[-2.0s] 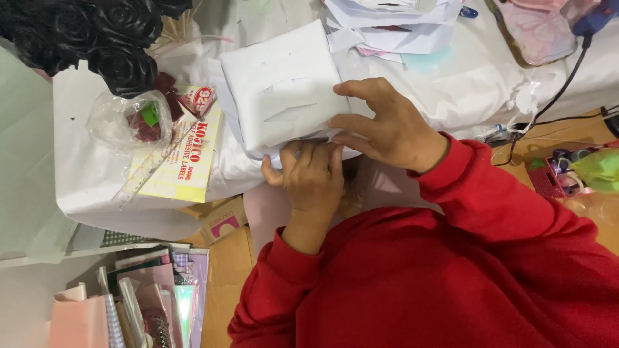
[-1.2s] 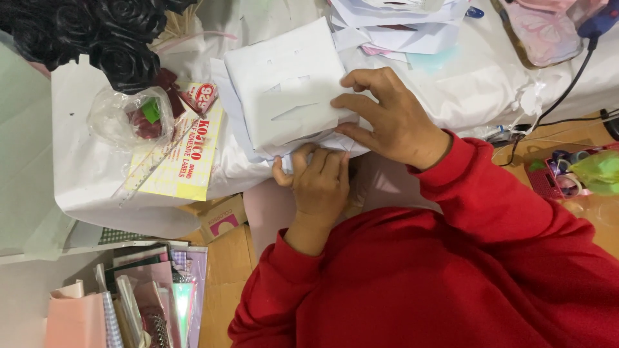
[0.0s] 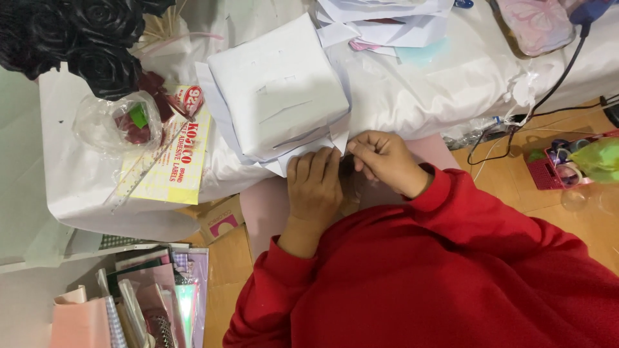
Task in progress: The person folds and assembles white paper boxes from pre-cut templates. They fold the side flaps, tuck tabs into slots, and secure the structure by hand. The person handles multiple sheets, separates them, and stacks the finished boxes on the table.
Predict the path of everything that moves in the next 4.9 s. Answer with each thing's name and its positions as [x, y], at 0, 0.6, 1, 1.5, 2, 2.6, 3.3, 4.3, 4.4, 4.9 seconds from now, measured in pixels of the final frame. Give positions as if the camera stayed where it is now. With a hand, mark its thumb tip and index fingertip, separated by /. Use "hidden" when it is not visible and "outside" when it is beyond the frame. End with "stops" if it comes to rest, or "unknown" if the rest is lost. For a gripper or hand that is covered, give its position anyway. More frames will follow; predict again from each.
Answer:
white paper-wrapped box: [278, 87] [278, 87] [278, 87] [278, 87] [278, 87] [278, 87] [285, 80] stops
slitted printed paper sheet: [295, 155] [289, 158] [289, 159] [288, 161] [291, 159] [297, 161] [330, 139] [349, 132] stops
small white paper scrap: hidden [345, 160] [345, 173] [568, 72] [511, 91] hidden hidden hidden hidden hidden
left hand: [332, 163]/[338, 149] [327, 166]/[332, 144] [326, 165]/[332, 145] [323, 170]/[336, 155] [337, 166]/[339, 154] [342, 167]/[346, 147] [311, 149]/[322, 133] [334, 119]/[329, 98] stops
right hand: [352, 145]/[349, 152] [351, 154]/[350, 161] [355, 171]/[354, 176] [580, 70]/[577, 74] [514, 92]/[515, 94] [424, 130]/[436, 109] [340, 135]/[355, 131] [357, 127]/[363, 125] [358, 126]/[362, 124] [364, 128]/[367, 125]

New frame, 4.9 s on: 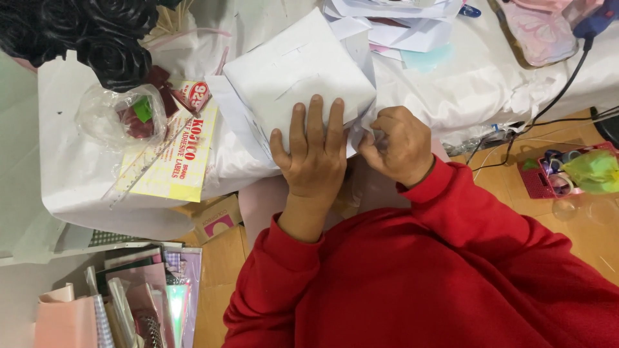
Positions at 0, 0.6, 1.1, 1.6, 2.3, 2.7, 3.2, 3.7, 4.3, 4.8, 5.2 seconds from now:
slitted printed paper sheet: [358, 130] [378, 111] [382, 105] [384, 105] [384, 108] [382, 108] stops
left hand: [340, 120]/[339, 99] [339, 123]/[336, 104] [382, 155]/[388, 141] [372, 142]/[378, 140] [370, 141]/[373, 145] [370, 141]/[374, 147] [371, 141]/[373, 148] [370, 141]/[371, 148] [379, 141]/[398, 128] stops
right hand: [371, 130]/[375, 127] [394, 126]/[415, 107] [390, 140]/[414, 121] [388, 144]/[415, 124] [395, 143]/[411, 130] [395, 143]/[405, 131] [400, 143]/[400, 132] [405, 145]/[403, 132] [407, 155]/[405, 132] [405, 159]/[406, 135] [404, 160]/[408, 140]

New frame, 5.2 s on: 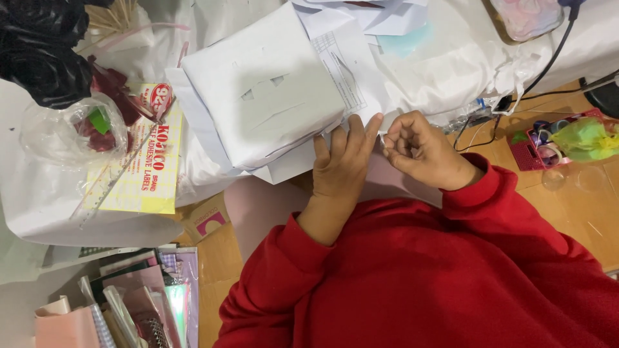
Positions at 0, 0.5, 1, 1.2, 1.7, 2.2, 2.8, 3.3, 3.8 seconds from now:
white paper-wrapped box: [262, 85] [262, 85] [262, 85] [262, 85] [262, 85] [262, 85] [262, 85] [262, 85] [264, 100]
slitted printed paper sheet: [358, 97] [358, 95] [359, 93] [357, 94] [357, 97] [347, 130] [315, 152] [308, 166] [261, 184]
small white paper scrap: [383, 137] [384, 138] [413, 141] [490, 103] [516, 68] hidden hidden hidden hidden
left hand: [359, 135]/[378, 115] [360, 134]/[379, 115] [356, 133]/[380, 113] [361, 135]/[372, 121] [372, 141]/[376, 121] [326, 183]/[338, 181] [270, 174]/[214, 158] [250, 197]/[249, 201] [248, 208]/[244, 205]
right hand: [389, 153]/[391, 131] [390, 153]/[395, 137] [412, 161]/[418, 123] [495, 102]/[496, 99] [526, 70]/[518, 76] [548, 82]/[544, 67] [531, 90]/[525, 81] [384, 124]/[388, 105] [302, 142]/[286, 134]

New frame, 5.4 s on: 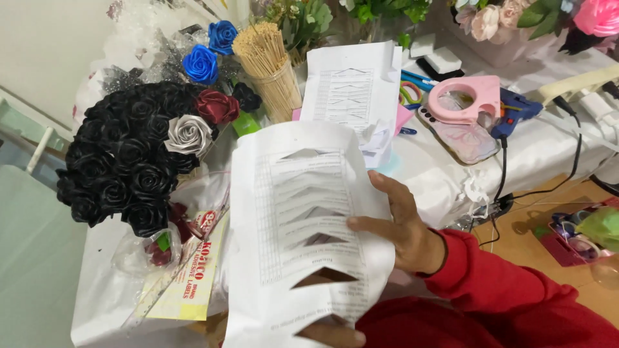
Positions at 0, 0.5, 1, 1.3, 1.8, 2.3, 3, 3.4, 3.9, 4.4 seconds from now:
slitted printed paper sheet: [308, 232] [277, 214] [284, 218] [294, 215] [265, 172] stops
slitted printed paper sheet: [350, 95] [345, 95] [348, 73] [341, 105] [316, 182] [302, 199] [297, 216] [301, 242] [297, 238] [300, 237]
left hand: [322, 300]/[314, 309] [300, 279]/[301, 279] [301, 284]/[312, 282] [298, 282]/[310, 287] [225, 277]/[177, 263] [257, 278]/[211, 265] [209, 248]/[160, 227] [403, 288]/[382, 254] [370, 221]/[373, 237] [369, 238]/[376, 241]
right hand: [356, 250]/[353, 220] [387, 127]/[369, 104] [402, 87]/[400, 89] [398, 166]/[384, 153] [317, 275]/[315, 275] [322, 288]/[318, 280] [397, 197]/[400, 208] [394, 206]/[397, 219] [391, 220]/[395, 233] [404, 213]/[404, 227]

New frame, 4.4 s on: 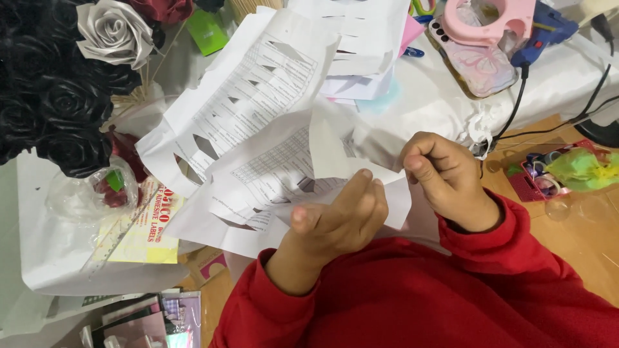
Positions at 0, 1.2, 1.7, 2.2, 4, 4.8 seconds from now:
slitted printed paper sheet: [240, 99] [240, 99] [240, 99] [240, 99] outside [287, 127]
slitted printed paper sheet: [285, 179] [294, 177] [295, 188] [267, 234] [287, 165] [298, 234]
small white paper strip: [402, 174] [453, 176] [484, 121] hidden hidden hidden
left hand: [370, 185]/[375, 188] [338, 186]/[358, 191] [328, 220]/[337, 214] [284, 311]/[285, 279] [202, 202]/[194, 193] [181, 220]/[171, 191]
right hand: [411, 157]/[407, 172] [494, 156]/[478, 161] [503, 101]/[507, 113] [478, 116]/[491, 114] outside [398, 118]/[386, 86]

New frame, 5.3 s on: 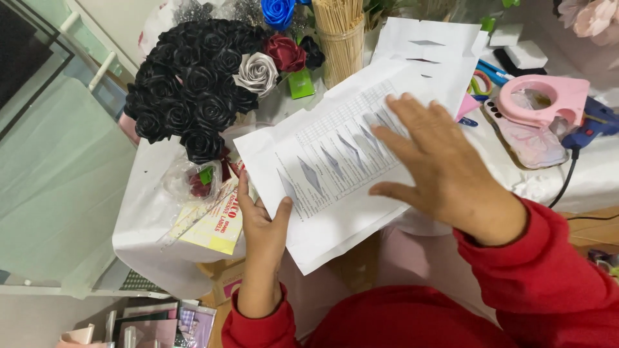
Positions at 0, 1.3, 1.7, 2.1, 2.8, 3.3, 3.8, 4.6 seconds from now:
slitted printed paper sheet: [339, 159] [393, 255] [385, 238] [423, 54] [420, 62] [418, 70] stops
left hand: [286, 199]/[241, 173] [285, 264]/[281, 235] [264, 264]/[234, 219] [252, 235]/[218, 197] [260, 228]/[233, 194] [292, 225]/[290, 201] [305, 225]/[306, 202] [315, 231]/[316, 208]
right hand: [374, 194]/[372, 129] [409, 239]/[365, 195] [406, 208]/[410, 202] [475, 29]/[477, 21] [420, 68]/[448, 25] [373, 122]/[387, 89] [399, 137]/[390, 119] [399, 137]/[408, 144]

